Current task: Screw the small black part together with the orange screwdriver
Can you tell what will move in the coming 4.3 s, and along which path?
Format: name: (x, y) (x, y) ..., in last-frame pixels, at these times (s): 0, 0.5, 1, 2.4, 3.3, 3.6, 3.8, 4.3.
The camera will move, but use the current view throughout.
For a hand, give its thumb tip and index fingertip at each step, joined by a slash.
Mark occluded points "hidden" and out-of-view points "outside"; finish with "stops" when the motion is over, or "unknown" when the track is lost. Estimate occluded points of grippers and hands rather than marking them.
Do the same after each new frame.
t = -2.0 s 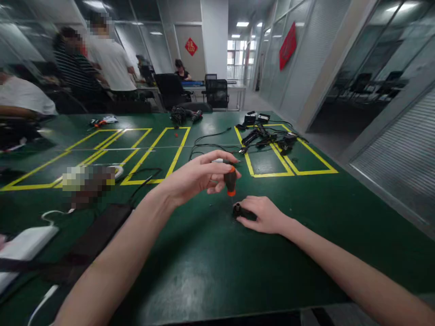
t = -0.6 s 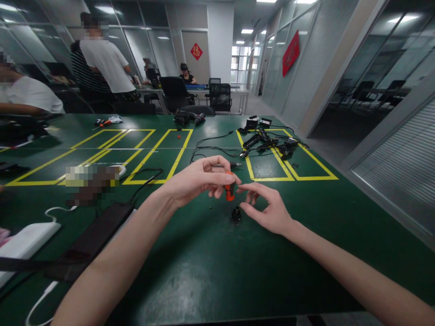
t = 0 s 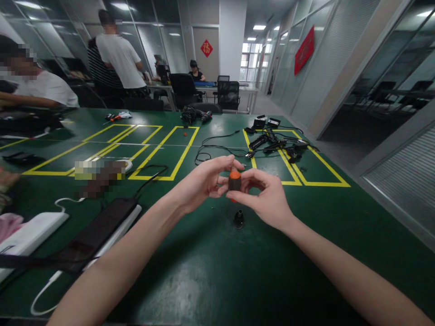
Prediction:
orange and black screwdriver: (234, 184) (240, 187) (249, 196) (257, 198) (253, 199) (257, 200) (260, 197) (265, 204)
small black part: (239, 218) (234, 218) (234, 225) (230, 222) (232, 226) (235, 226) stops
left hand: (238, 159)/(240, 170) (236, 231)/(240, 219) (239, 236)/(242, 224) (241, 234)/(233, 223) (242, 238)/(241, 223) (241, 239)/(223, 231) (234, 234)/(210, 228) (228, 232)/(211, 218)
right hand: (225, 194)/(233, 186) (238, 198)/(235, 170) (249, 198)/(245, 196) (266, 177)/(253, 196) (256, 181)/(253, 200) (265, 179)/(254, 199) (258, 177)/(258, 215) (261, 177)/(256, 217)

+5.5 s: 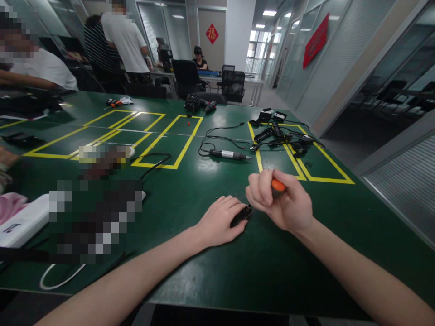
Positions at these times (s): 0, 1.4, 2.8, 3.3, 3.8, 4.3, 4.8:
left hand: (246, 223)/(248, 214) (256, 232)/(255, 217) (255, 232)/(250, 218) (253, 235)/(246, 219) (251, 231)/(245, 216) (245, 230)/(247, 218) (248, 236)/(226, 228)
right hand: (272, 169)/(272, 202) (281, 163)/(269, 184) (274, 160)/(272, 189) (280, 165)/(271, 186) (274, 174)/(265, 185) (271, 171)/(272, 198) (273, 163)/(270, 195)

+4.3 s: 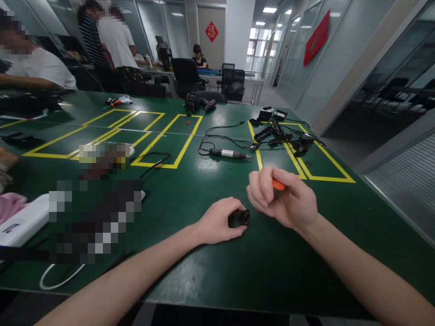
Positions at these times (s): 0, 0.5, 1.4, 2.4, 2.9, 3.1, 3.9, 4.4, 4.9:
orange and black screwdriver: (276, 186) (276, 186) (273, 187) (270, 185) (272, 186) (272, 185) (266, 185) (276, 185) (273, 190)
left hand: (245, 229)/(247, 217) (248, 236)/(226, 227) (245, 229)/(231, 222) (245, 229)/(232, 222) (243, 229)/(244, 218) (246, 232)/(239, 215) (240, 228)/(246, 215) stops
right hand: (271, 170)/(272, 197) (274, 161)/(270, 195) (278, 167)/(267, 182) (276, 160)/(264, 193) (281, 159)/(265, 186) (274, 162)/(266, 190) (271, 164)/(263, 189) (277, 157)/(275, 201) (277, 160)/(263, 197)

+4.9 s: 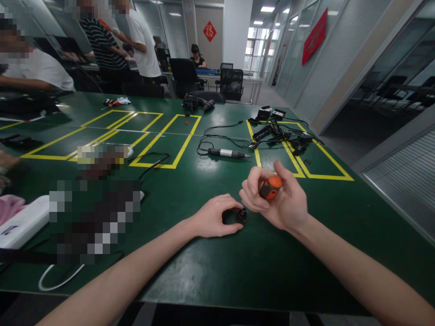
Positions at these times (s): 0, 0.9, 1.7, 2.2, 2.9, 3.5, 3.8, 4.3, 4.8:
orange and black screwdriver: (269, 188) (261, 189) (259, 189) (265, 189) (262, 188) (262, 198) (268, 201) (257, 207) (270, 208)
left hand: (243, 230)/(246, 213) (244, 229)/(247, 216) (242, 230)/(245, 218) (242, 231)/(245, 217) (244, 233)/(244, 215) (244, 232)/(238, 220) stops
right hand: (273, 159)/(260, 195) (274, 169)/(254, 187) (270, 169)/(254, 188) (266, 163)/(259, 203) (277, 163)/(258, 192) (237, 206)/(247, 208) (248, 215)/(247, 209) (249, 221)/(249, 215) (247, 215)/(248, 211)

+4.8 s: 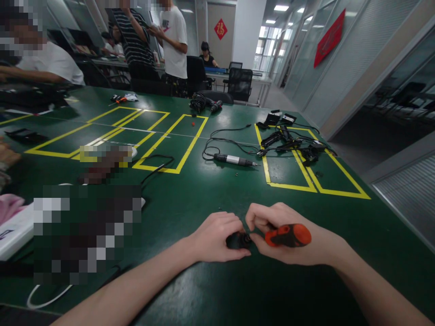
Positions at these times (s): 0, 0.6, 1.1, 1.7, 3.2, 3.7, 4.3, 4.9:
orange and black screwdriver: (283, 236) (281, 228) (275, 220) (276, 227) (280, 226) (282, 222) (283, 229) (283, 225)

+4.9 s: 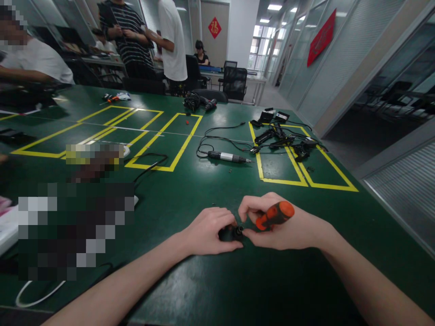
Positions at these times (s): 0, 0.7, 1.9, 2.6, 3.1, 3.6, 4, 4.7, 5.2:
orange and black screwdriver: (273, 216) (270, 218) (269, 213) (271, 213) (270, 212) (263, 210) (262, 212) (271, 213) (278, 216)
right hand: (249, 237)/(248, 228) (248, 231)/(247, 228) (252, 235)/(245, 224) (247, 229)/(248, 225) (245, 228)/(246, 224) (250, 231)/(246, 227) (248, 231)/(244, 226) (254, 239)/(247, 227) (251, 237)/(246, 225)

